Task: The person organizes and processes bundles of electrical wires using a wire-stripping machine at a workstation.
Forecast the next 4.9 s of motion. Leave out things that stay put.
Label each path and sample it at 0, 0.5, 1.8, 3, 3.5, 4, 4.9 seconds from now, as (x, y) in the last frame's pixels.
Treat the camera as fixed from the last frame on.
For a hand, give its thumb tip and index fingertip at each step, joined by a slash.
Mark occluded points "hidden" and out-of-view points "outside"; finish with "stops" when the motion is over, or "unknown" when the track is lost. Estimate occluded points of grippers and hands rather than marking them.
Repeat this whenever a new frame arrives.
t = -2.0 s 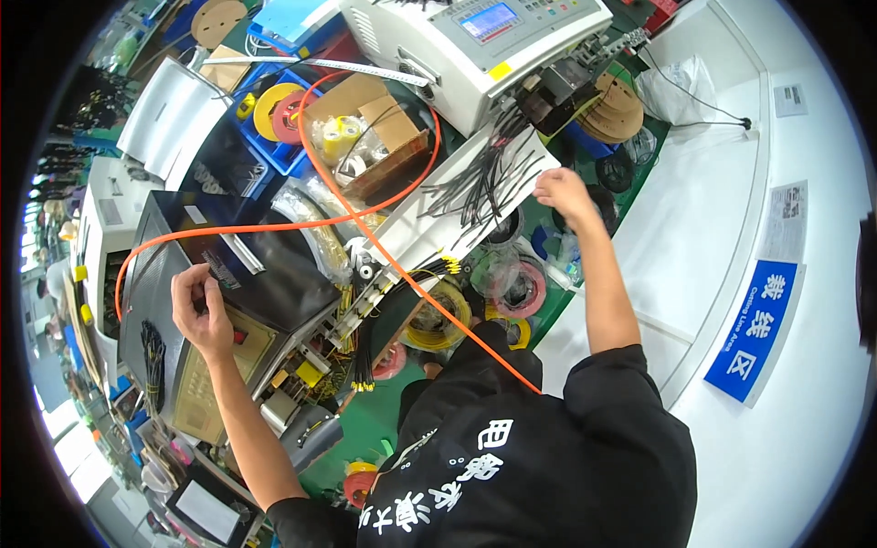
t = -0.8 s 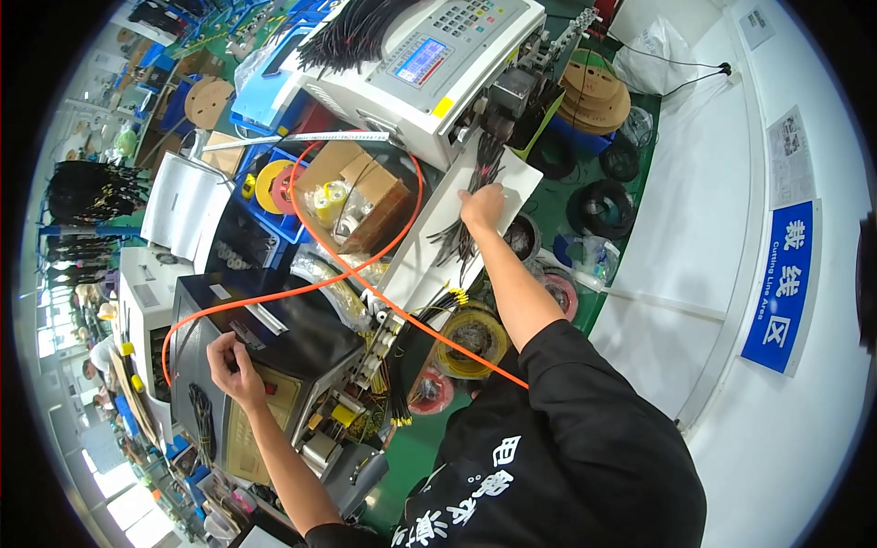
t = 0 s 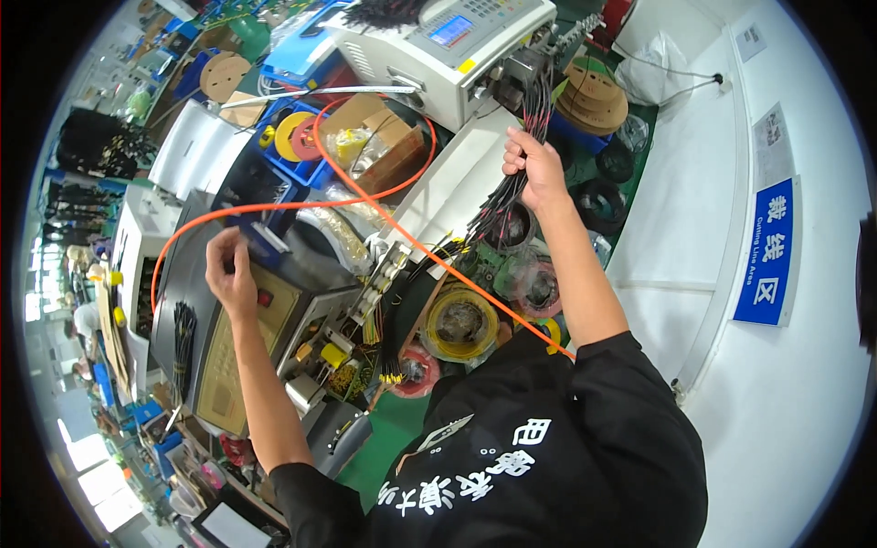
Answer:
thick bundle of black and red wires: (523, 162) (294, 314) (329, 372) (298, 378) (302, 380) (313, 371) (426, 384)
left hand: (240, 243)/(237, 232) (308, 307)/(345, 273) (281, 391)/(312, 368) (271, 367)/(293, 380) (280, 366)/(300, 379) (317, 352)/(330, 361) (452, 377)/(441, 383)
right hand: (512, 132)/(517, 142) (276, 244)/(287, 236) (311, 410)/(312, 396) (375, 349)/(363, 369) (393, 344)/(374, 370) (425, 321)/(389, 351) (411, 383)/(381, 334)

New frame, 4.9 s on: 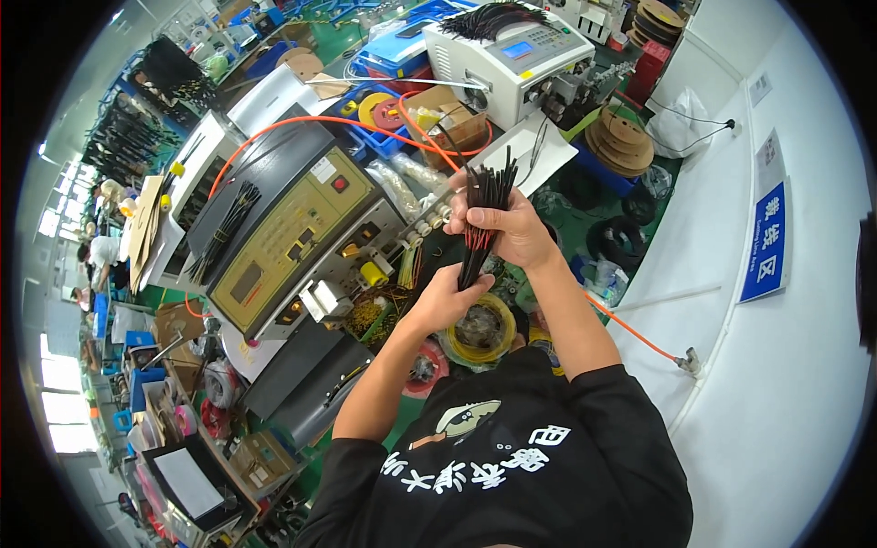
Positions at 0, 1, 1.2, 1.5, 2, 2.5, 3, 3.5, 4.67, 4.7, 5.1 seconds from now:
thick bundle of black and red wires: (481, 233) (440, 238) (446, 229) (458, 226) (495, 176) (525, 132) (608, 63) (568, 42) (570, 45) (569, 44) (539, 29)
left hand: (490, 281)/(477, 291) (472, 260)/(480, 270) (475, 236)/(494, 242) (485, 232)/(505, 240) (487, 216)/(478, 212) (412, 149)/(411, 145) (336, 162)/(335, 161) (335, 170)/(334, 166) stops
right hand: (472, 216)/(453, 185) (687, 71)/(643, 57) (526, 142)/(511, 148) (507, 152)/(500, 155) (469, 175)/(466, 172) (517, 107)/(510, 119) (608, 35)/(606, 41) (569, 18)/(573, 22) (570, 20)/(573, 25) (570, 20)/(573, 25) (536, 4)/(538, 8)

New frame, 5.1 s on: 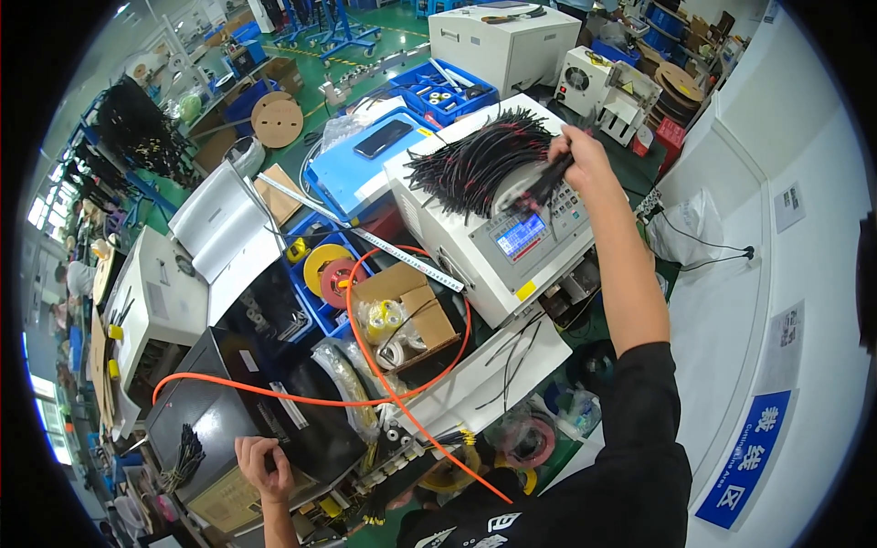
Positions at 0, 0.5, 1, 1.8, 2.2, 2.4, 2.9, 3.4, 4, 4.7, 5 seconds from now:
thick bundle of black and red wires: (556, 171) (490, 142) hidden hidden hidden hidden hidden hidden hidden hidden hidden
small bunch of black wires: (513, 359) (513, 359) (513, 359) (513, 359) (513, 359) (509, 363) (502, 368) (514, 385) (394, 347) (485, 475) (528, 418)
single black wire: (403, 323) (403, 323) (403, 323) (403, 323) (403, 323) (403, 323) (403, 323) (403, 323) (398, 321) (431, 461) (404, 468)
right hand: (560, 124)/(562, 134) (499, 101)/(498, 108) (537, 131)/(527, 135) (524, 379)/(536, 366) (518, 347)/(528, 350) (510, 340)/(524, 352) (494, 358)/(506, 357) (511, 356)/(500, 362) (393, 337)/(399, 333) (469, 432)/(455, 426) (517, 399)/(508, 396)

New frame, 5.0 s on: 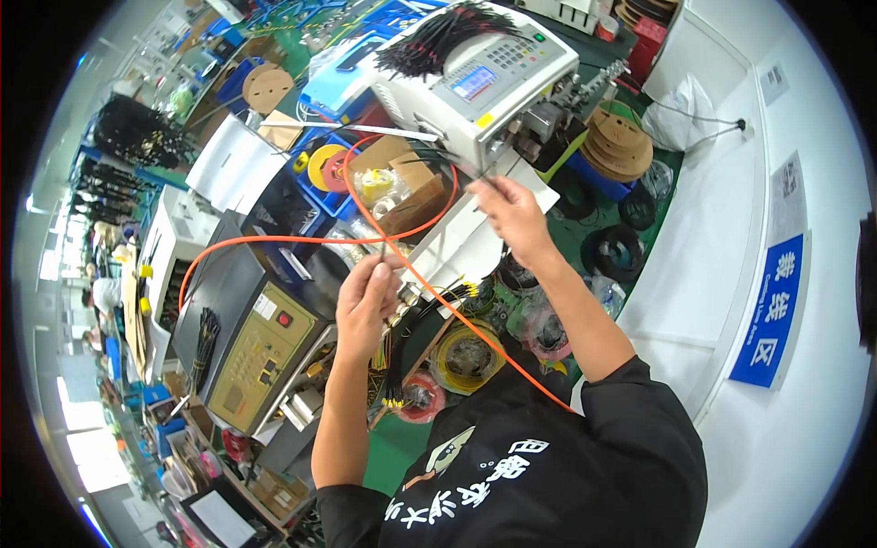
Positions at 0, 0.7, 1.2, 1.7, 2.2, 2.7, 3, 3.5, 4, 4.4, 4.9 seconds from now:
small bunch of black wires: (486, 185) (532, 216) (516, 220) (512, 209) (506, 205) (537, 215) (547, 207) (529, 217) (539, 225) (532, 222) (522, 210)
single black wire: (382, 258) (330, 286) (321, 295) (322, 332) (332, 333) (343, 326) (348, 329) (346, 336) (350, 337) stops
left hand: (382, 269)/(398, 265) (333, 301)/(343, 288) (328, 307)/(336, 295) (329, 342)/(337, 334) (339, 347)/(347, 340) (349, 340)/(357, 332) (355, 340)/(362, 333) (352, 348)/(361, 341) (355, 350)/(364, 343) stops
right hand: (483, 186)/(477, 191) (529, 200)/(526, 198) (512, 206)/(510, 201) (507, 186)/(507, 190) (498, 192)/(506, 196) (541, 197)/(529, 201) (544, 196)/(530, 199) (526, 203)/(515, 214) (536, 206)/(529, 207) (531, 203)/(526, 200) (523, 192)/(520, 187)

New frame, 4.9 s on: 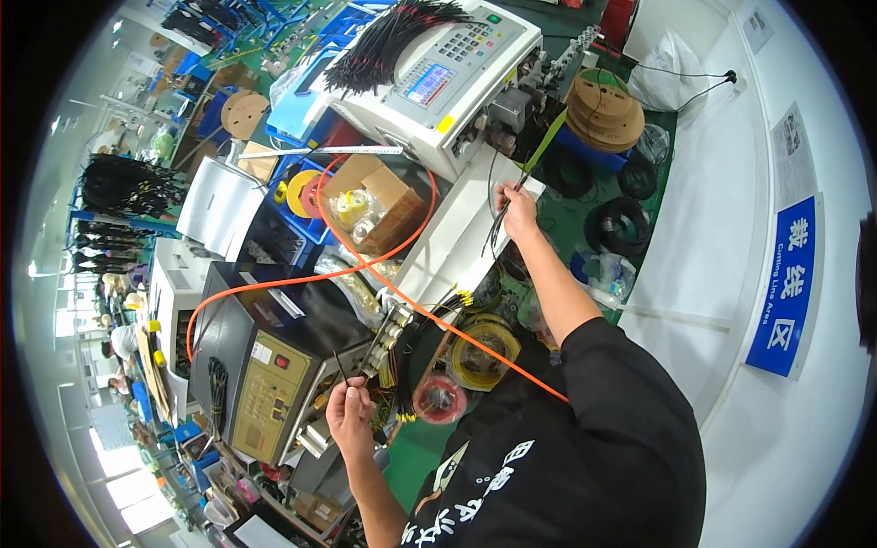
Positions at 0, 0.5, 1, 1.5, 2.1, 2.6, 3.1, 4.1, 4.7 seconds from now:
small bunch of black wires: (506, 208) (508, 207) (506, 204) (495, 199) (481, 227) (466, 247) (413, 290) (425, 299) (424, 307)
single black wire: (344, 378) (348, 380) (348, 382) (348, 385) (356, 373) (363, 375) (382, 331) (397, 344) (384, 336)
left hand: (352, 389)/(360, 381) (353, 390)/(362, 381) (353, 392)/(361, 383) (355, 394)/(362, 386) (360, 385)/(369, 377) (370, 384)/(376, 375) (384, 339)/(396, 330) (383, 342)/(394, 340) (386, 344)/(403, 346)
right hand: (507, 187)/(502, 182) (505, 182)/(505, 182) (496, 180)/(499, 178) (479, 179)/(491, 179) (466, 225)/(461, 226) (455, 250)/(451, 254) (409, 255)/(401, 271) (420, 250)/(410, 268) (412, 279)/(405, 302)

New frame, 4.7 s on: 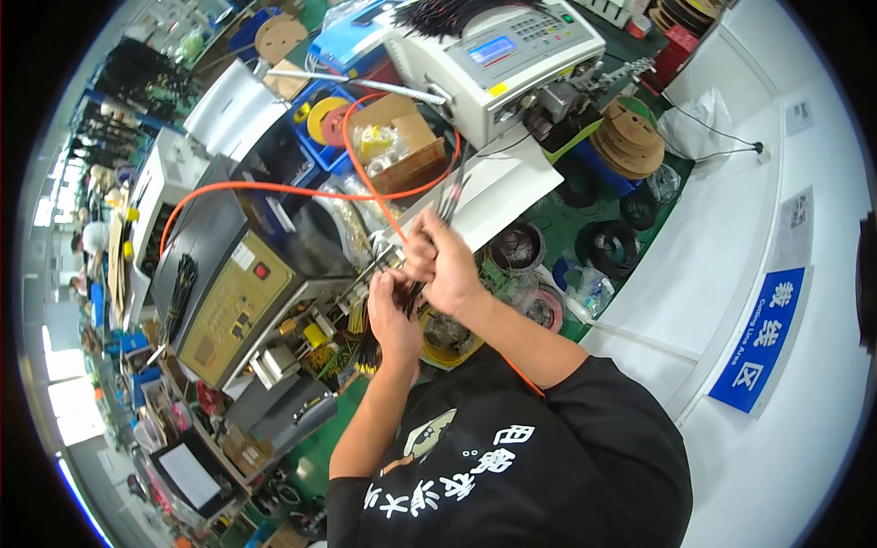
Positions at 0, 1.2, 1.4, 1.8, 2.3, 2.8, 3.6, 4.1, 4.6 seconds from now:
small bunch of black wires: (432, 247) (458, 229) (459, 228) (398, 260) (395, 255) (434, 249) (535, 114) outside hidden
single black wire: (380, 267) (420, 262) (422, 261) (371, 274) (366, 272) (416, 260) (251, 238) stops
left hand: (380, 276)/(396, 283) (426, 274)/(432, 277) (428, 274)/(433, 277) (380, 286)/(384, 286) (375, 288)/(378, 287) (423, 271)/(420, 266) (256, 246)/(254, 241) (246, 249)/(244, 245) (248, 249)/(245, 242)
right hand: (430, 213)/(416, 234) (461, 212)/(449, 230) (461, 212)/(448, 230) (496, 198)/(480, 212) (488, 180)/(492, 188) (455, 226)/(432, 235) (530, 83)/(526, 83) outside outside

